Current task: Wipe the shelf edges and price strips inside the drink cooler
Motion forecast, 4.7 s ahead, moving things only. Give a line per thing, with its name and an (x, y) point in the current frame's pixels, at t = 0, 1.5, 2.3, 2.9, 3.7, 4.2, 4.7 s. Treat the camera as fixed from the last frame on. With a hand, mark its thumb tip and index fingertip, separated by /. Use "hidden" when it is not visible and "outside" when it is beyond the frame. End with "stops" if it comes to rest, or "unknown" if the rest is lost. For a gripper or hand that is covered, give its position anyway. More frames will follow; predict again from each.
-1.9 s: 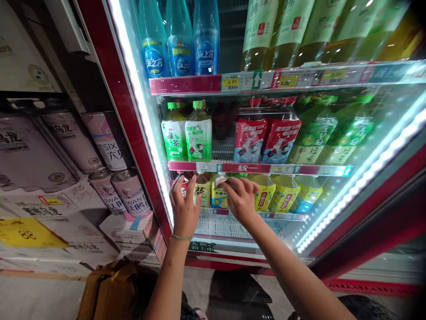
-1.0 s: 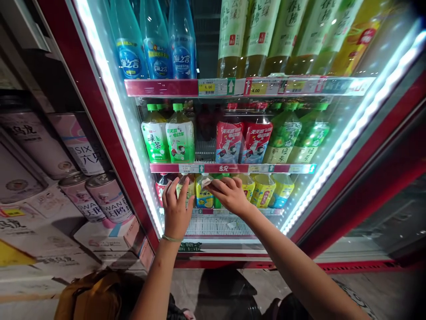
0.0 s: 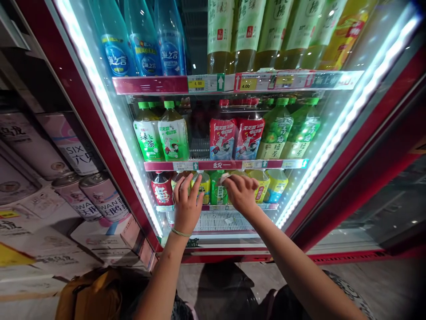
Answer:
small white wipe: (224, 178) (188, 175) (177, 177) (162, 180) (146, 180) (146, 174) (136, 184)
left hand: (200, 192)/(201, 177) (172, 193)/(169, 177) (157, 195)/(153, 181) (150, 195)/(146, 179) (139, 196)/(135, 180) (133, 199)/(131, 182) (126, 201)/(124, 185)
right hand: (228, 181)/(220, 177) (201, 182)/(190, 176) (180, 182)/(171, 178) (169, 185)/(160, 182) (159, 186)/(145, 181) (152, 185)/(138, 178) (148, 189)/(129, 184)

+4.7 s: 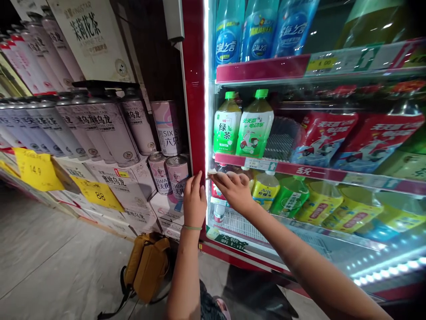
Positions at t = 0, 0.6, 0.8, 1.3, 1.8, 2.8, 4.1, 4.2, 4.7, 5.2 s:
small white wipe: (212, 172) (210, 176) (223, 179) (226, 184) (260, 182) (270, 190) (353, 185) (324, 196) (416, 192) (376, 214)
left hand: (201, 187)/(202, 171) (200, 187)/(202, 174) (202, 188)/(204, 175) (214, 188)/(217, 176) (232, 187)/(234, 175) (249, 185)/(252, 174) (300, 191)/(314, 179) (305, 192)/(320, 181) (317, 201)/(335, 192) (326, 203)/(345, 195)
right hand: (221, 181)/(209, 172) (222, 188)/(211, 180) (226, 189)/(215, 179) (238, 193)/(227, 183) (262, 192)/(251, 182) (279, 197)/(268, 193) (340, 201)/(344, 189) (334, 205)/(329, 197) (384, 211)/(404, 196) (372, 220)/(377, 210)

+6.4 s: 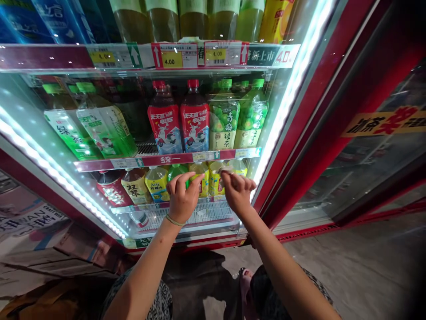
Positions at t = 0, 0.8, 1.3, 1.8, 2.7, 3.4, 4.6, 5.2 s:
small white wipe: (226, 170) (265, 161) (265, 171) (265, 166) (275, 176) (263, 185) (242, 183) hidden
left hand: (195, 183)/(203, 176) (209, 184)/(219, 177) (211, 185)/(222, 178) (218, 188)/(229, 182) (224, 188)/(234, 182) (220, 189)/(230, 183) (217, 191)/(226, 185) (208, 190)/(216, 182)
right hand: (228, 183)/(222, 175) (250, 176)/(252, 164) (258, 179)/(261, 165) (260, 181)/(261, 167) (270, 181)/(271, 176) (261, 182)/(257, 180) (248, 183)/(244, 182) (243, 183)/(239, 183)

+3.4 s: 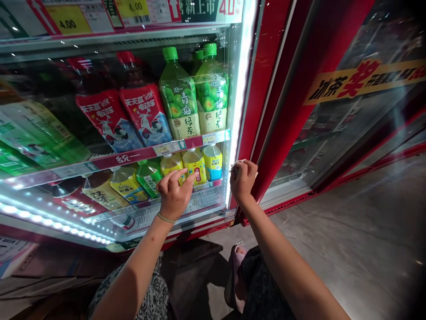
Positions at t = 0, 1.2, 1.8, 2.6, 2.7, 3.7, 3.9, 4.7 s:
small white wipe: (235, 169) (215, 170) hidden hidden hidden (178, 182) (192, 168) (175, 171)
left hand: (190, 181)/(197, 173) (187, 184)/(194, 176) (177, 184)/(182, 175) (166, 189)/(172, 181) (165, 189)/(171, 181) (151, 191)/(156, 184) (149, 192)/(155, 186) (144, 196)/(148, 189)
right hand: (233, 166)/(228, 165) (220, 169)/(216, 169) (214, 170)/(210, 171) (193, 182)/(191, 179) (194, 179)/(192, 175) (184, 182)/(179, 181) (189, 175)/(184, 175) (175, 177)/(170, 177)

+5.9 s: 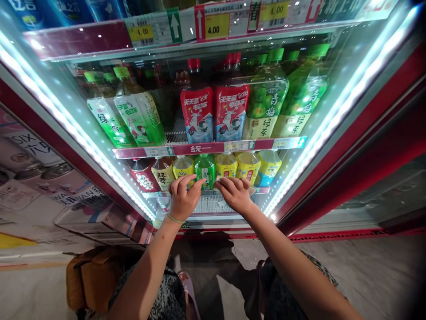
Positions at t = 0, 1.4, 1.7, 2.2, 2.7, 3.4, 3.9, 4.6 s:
small white wipe: (219, 180) (207, 177) (198, 181) (185, 180) (194, 176) (176, 177) (176, 183) (168, 178)
left hand: (198, 186)/(205, 179) (178, 185)/(184, 179) (175, 187)/(180, 181) (172, 187)/(175, 180) (163, 187)/(166, 181) (157, 188)/(160, 180) (155, 190)/(157, 182) (150, 189)/(150, 181)
right hand: (222, 181)/(218, 182) (206, 182)/(201, 181) (200, 183)/(194, 182) (193, 185)/(185, 181) (192, 185)/(182, 179) (181, 186)/(172, 182) (178, 187)/(169, 182) (170, 184)/(160, 180)

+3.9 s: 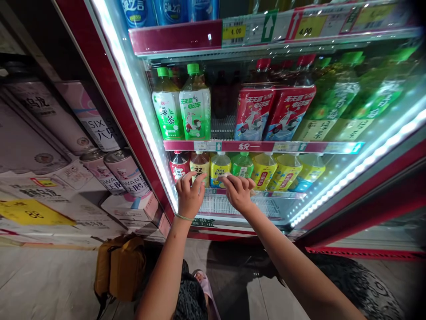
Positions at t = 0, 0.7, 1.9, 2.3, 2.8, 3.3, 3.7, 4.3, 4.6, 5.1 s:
small white wipe: (222, 178) (216, 172) (205, 177) (206, 165) (196, 174) (199, 162) (191, 164) (193, 174) (187, 175) (184, 162)
left hand: (201, 182)/(205, 175) (196, 181)/(199, 174) (187, 181)/(188, 171) (185, 181)/(187, 171) (181, 181)/(184, 171) (178, 180)/(179, 170) (174, 181)/(174, 171) (172, 182)/(171, 172) (172, 183)/(171, 172) (168, 183)/(166, 172)
right hand: (223, 182)/(216, 176) (216, 179)/(209, 173) (207, 178)/(195, 176) (207, 174)/(197, 169) (201, 177)/(193, 177) (199, 172)/(192, 169) (198, 175)/(184, 170) (197, 179)/(184, 177) (193, 179)/(182, 178) (188, 173)/(177, 169)

